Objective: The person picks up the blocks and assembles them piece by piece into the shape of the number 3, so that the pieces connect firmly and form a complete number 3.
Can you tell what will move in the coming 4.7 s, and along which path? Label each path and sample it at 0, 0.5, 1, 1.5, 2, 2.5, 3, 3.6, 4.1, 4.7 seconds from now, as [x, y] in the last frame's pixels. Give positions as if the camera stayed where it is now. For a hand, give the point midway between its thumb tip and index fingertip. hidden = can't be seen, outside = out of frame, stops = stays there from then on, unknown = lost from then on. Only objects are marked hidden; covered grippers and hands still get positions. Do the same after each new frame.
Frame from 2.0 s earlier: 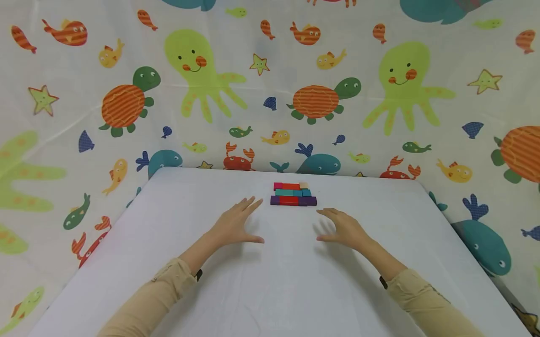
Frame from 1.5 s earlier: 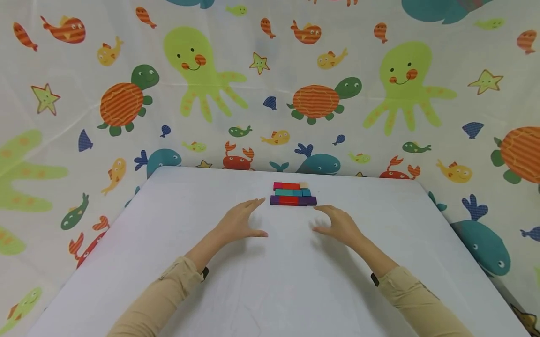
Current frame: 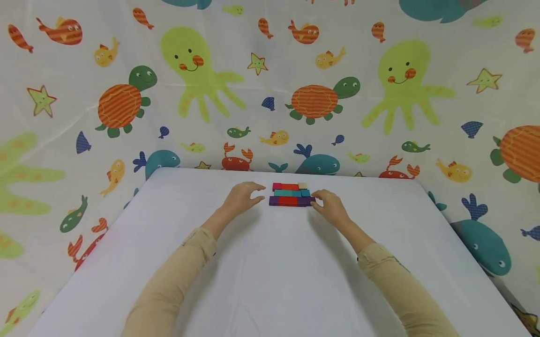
left hand: [260, 194] [266, 191] [268, 192] [273, 192] [272, 193] [274, 192] [275, 193] [275, 193] [271, 191] [270, 191]
right hand: [307, 200] [304, 199] [299, 193] stops

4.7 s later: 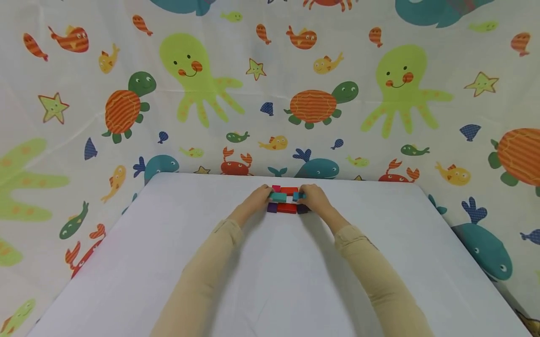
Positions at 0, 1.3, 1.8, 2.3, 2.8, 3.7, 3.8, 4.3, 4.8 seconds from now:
long turquoise block: [278, 198] [275, 219] [274, 228] [277, 233] [278, 236] stops
small blue block: [297, 197] [299, 217] [298, 227] [296, 231] [296, 238] stops
left hand: [269, 196] [266, 220] [264, 229] [268, 234] [269, 237] stops
right hand: [294, 197] [295, 219] [294, 229] [292, 235] [292, 240] [289, 241] stops

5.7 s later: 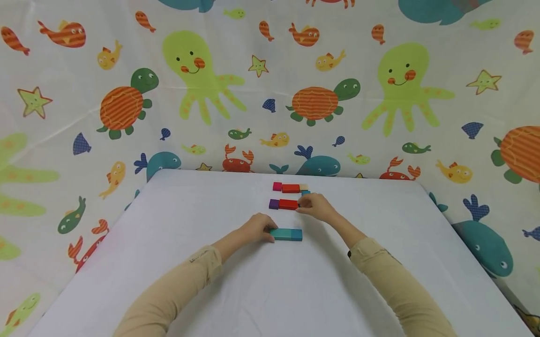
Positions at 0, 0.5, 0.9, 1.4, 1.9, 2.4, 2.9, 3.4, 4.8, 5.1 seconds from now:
small blue block: [305, 193] [306, 193] [307, 194] [307, 192] [305, 192] [305, 191] [305, 192] [306, 196] [304, 223] [304, 224]
right hand: [292, 208] [298, 199] [302, 195] [302, 194] [301, 193] [302, 194] [302, 196] [303, 201] [301, 225] [300, 226]

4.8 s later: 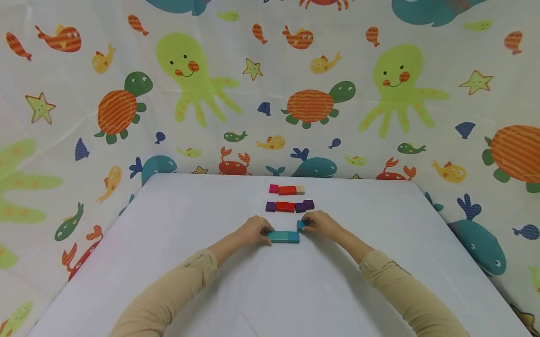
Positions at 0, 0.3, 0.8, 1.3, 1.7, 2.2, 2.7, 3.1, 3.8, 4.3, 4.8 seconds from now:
right hand: [297, 227] [297, 229] [297, 230] [295, 231] [295, 230] [296, 230] [298, 227] [305, 214] [308, 203] stops

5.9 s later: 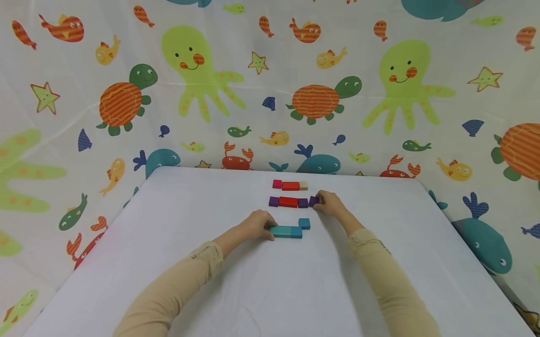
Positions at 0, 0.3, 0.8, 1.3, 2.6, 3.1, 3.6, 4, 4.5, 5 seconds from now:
small purple block: [315, 200] [317, 200] [313, 203] [312, 211] [307, 236] [307, 242] stops
right hand: [311, 202] [313, 201] [309, 205] [309, 213] [304, 239] [304, 244] [303, 245] [301, 243] [306, 213] [301, 205]

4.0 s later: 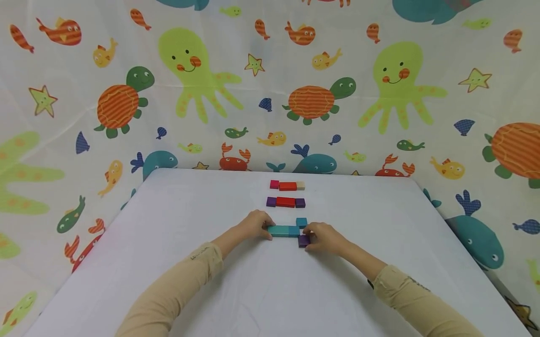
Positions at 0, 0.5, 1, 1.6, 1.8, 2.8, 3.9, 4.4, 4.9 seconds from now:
small purple block: [300, 202] [300, 202] [300, 202] [301, 202] [300, 201] [306, 205] [309, 210] [310, 217] [313, 224]
right hand: [299, 243] [303, 213] [298, 205] [297, 201] [296, 202] [301, 207] [304, 211] [305, 218] [308, 228]

